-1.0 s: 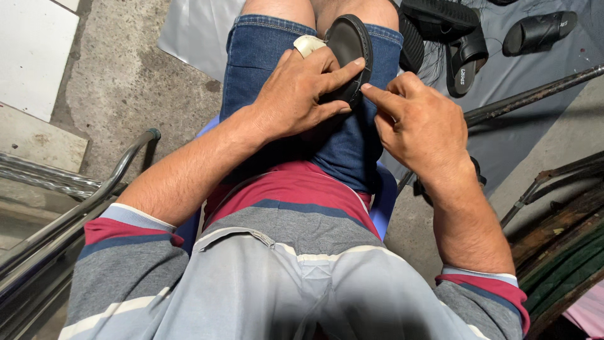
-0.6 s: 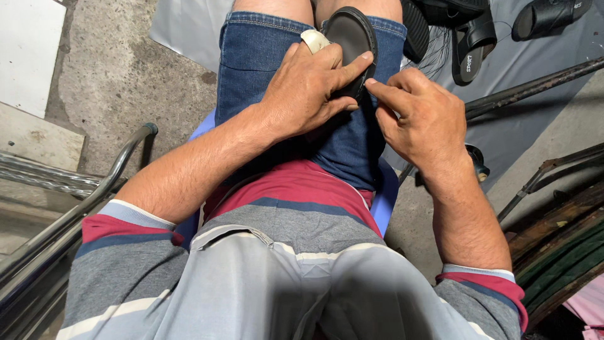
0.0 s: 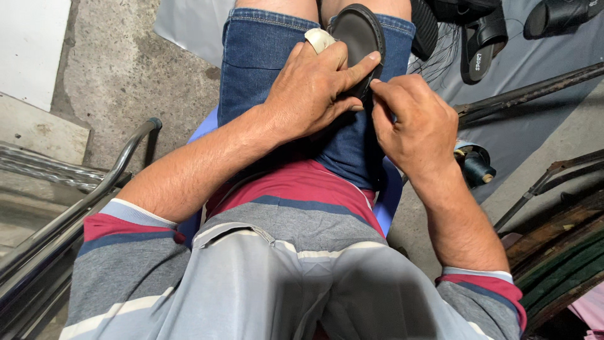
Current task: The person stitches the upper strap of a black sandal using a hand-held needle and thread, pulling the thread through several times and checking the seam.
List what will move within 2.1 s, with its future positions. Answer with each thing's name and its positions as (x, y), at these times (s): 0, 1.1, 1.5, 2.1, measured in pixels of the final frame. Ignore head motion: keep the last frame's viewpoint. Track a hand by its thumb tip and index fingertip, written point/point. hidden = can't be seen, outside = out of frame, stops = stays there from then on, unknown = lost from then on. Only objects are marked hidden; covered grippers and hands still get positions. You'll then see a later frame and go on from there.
black sandal: (357, 49) (357, 111) (360, 110) (375, 73)
stitching needle: (371, 83) (391, 148) (391, 151) (392, 116)
left hand: (360, 108)/(377, 54) (373, 149)/(367, 154) (373, 145)/(374, 151) (387, 126)/(396, 64)
right hand: (379, 94)/(375, 82) (391, 144)/(396, 141) (392, 150)/(399, 144) (389, 129)/(397, 115)

